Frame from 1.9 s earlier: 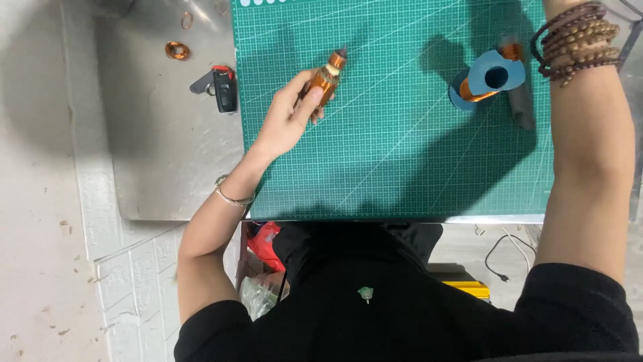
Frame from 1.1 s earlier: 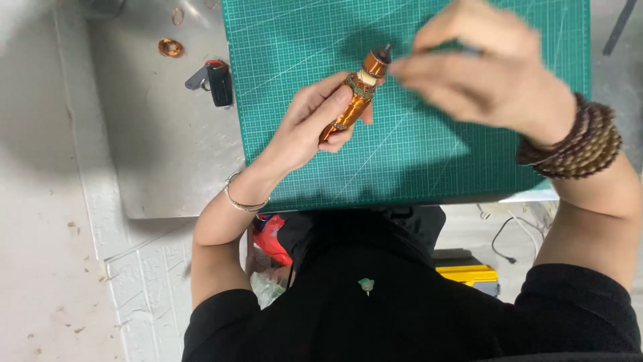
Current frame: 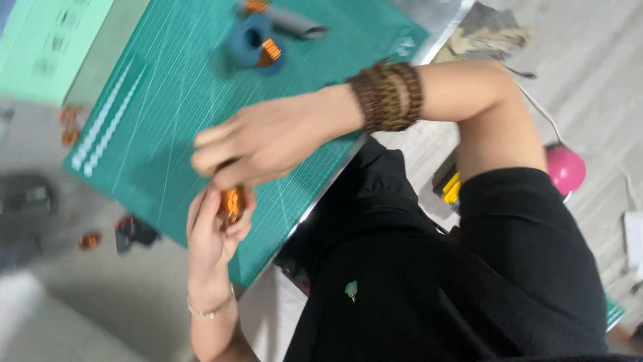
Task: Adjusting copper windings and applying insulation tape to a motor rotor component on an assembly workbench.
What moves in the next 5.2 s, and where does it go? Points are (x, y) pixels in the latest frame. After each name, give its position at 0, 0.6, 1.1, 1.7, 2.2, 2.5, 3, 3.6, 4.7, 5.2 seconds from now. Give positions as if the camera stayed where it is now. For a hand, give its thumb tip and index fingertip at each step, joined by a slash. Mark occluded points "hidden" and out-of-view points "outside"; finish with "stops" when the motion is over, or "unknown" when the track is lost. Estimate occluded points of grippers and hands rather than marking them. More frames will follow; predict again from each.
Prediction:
copper-wound motor rotor: (232, 201) (237, 218) (249, 196) (246, 197) (243, 205) (243, 207) (247, 215) (265, 235) stops
left hand: (218, 189)/(244, 194) (226, 210)/(259, 191) (237, 192)/(250, 176) (249, 196)/(248, 174) (249, 206)/(237, 177) (246, 207)/(241, 181) (247, 211)/(239, 190) (258, 237)/(264, 213) stops
right hand: (223, 194)/(239, 180) (249, 198)/(236, 194) (262, 188)/(260, 184) (257, 186)/(255, 184) (249, 196)/(253, 194) (253, 206)/(259, 198) (259, 213)/(261, 204) (281, 218)/(269, 210) (289, 211)/(276, 207) (277, 208)/(270, 208)

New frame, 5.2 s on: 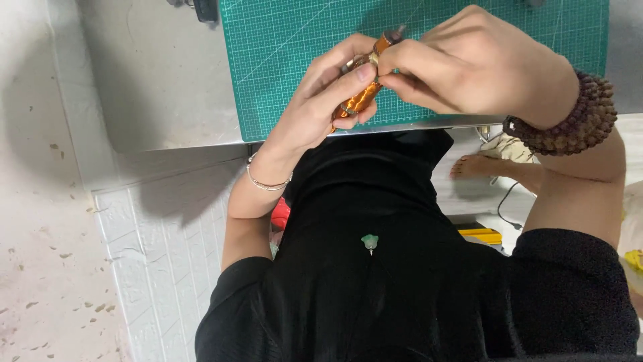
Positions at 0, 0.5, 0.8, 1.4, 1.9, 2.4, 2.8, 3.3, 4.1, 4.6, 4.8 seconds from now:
copper-wound motor rotor: (363, 88) (360, 87) (363, 88) (365, 91) (363, 93) (332, 57) (331, 35) (324, 36) (334, 39) (342, 43) (341, 42)
left hand: (375, 69)/(389, 68) (368, 67)/(387, 63) (368, 69)/(390, 62) (372, 75)/(390, 66) (369, 79)/(386, 70) (350, 60)/(351, 28) (345, 40)/(341, 7) (341, 44)/(338, 11) (332, 46)/(337, 10) (338, 47)/(349, 14) (340, 41)/(348, 13)
right hand: (388, 80)/(386, 71) (391, 87)/(386, 67) (389, 78)/(387, 71) (391, 71)/(388, 75) (397, 81)/(394, 77) (384, 46)/(376, 45) (360, 32)/(355, 41) (390, 36)/(390, 46) (344, 66)/(350, 70) (357, 64)/(361, 73) (357, 67)/(357, 69)

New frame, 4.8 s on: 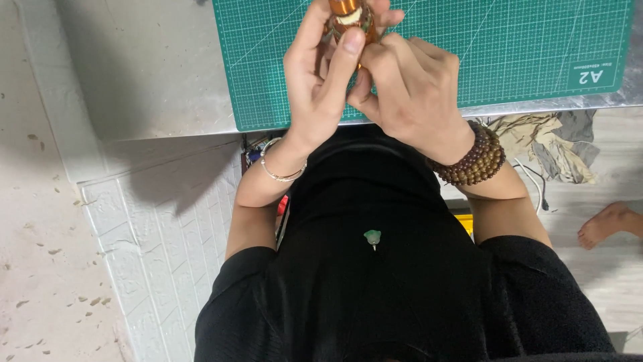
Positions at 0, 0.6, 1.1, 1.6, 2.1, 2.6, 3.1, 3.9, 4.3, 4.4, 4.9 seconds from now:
copper-wound motor rotor: (355, 32) (355, 16) (350, 1) outside (366, 10) (370, 17) (370, 18) (369, 18) (370, 19) (372, 19) (377, 21)
left hand: (355, 33)/outside (334, 8)/outside (330, 1)/outside outside (349, 9)/outside (357, 24)/(357, 3) (357, 25)/(354, 12) (358, 21)/(353, 16) (360, 24)/(353, 18) (364, 23)/(355, 17) (352, 16)/(361, 4)
right hand: (370, 60)/(371, 62) (374, 61)/(388, 39) (385, 51)/(404, 16) (373, 22)/(369, 2) (381, 32)/(370, 11) (383, 40)/(377, 24) (382, 36)/(378, 22) (382, 35)/(376, 23) (385, 37)/(376, 24) (384, 36)/(376, 24) (383, 34)/(380, 12)

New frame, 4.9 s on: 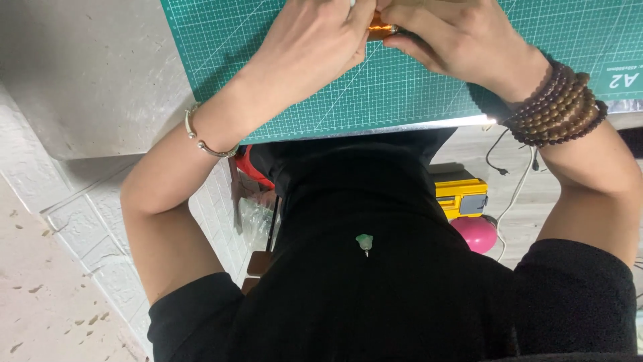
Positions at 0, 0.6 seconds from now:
left hand: (345, 14)/(358, 1) (359, 22)/(355, 22)
right hand: (386, 42)/(382, 15) (395, 12)/(402, 21)

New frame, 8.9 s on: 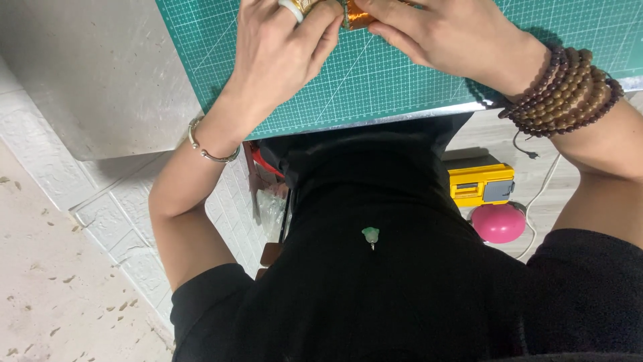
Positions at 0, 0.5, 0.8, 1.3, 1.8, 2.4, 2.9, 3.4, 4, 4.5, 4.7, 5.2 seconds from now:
left hand: (334, 10)/(330, 11) (332, 11)/(327, 13) (334, 13)/(329, 13) (336, 13)/(331, 16) (338, 13)/(331, 15) (341, 12)/(329, 17) (341, 24)/(335, 28) (343, 19)/(334, 27) (336, 23)/(335, 24) (338, 11)/(337, 17) (342, 10)/(341, 15) (342, 15)/(341, 17)

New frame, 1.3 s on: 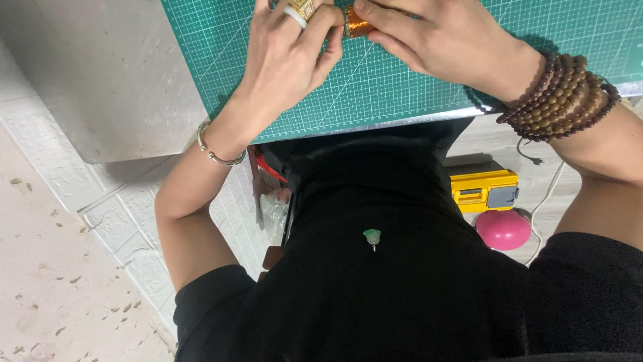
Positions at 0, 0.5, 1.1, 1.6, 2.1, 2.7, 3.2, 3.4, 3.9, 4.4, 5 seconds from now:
right hand: (373, 34)/(364, 4) (373, 33)/(364, 6) (367, 38)/(352, 11) (369, 42)/(348, 9) (368, 43)/(350, 23) (364, 44)/(352, 14) stops

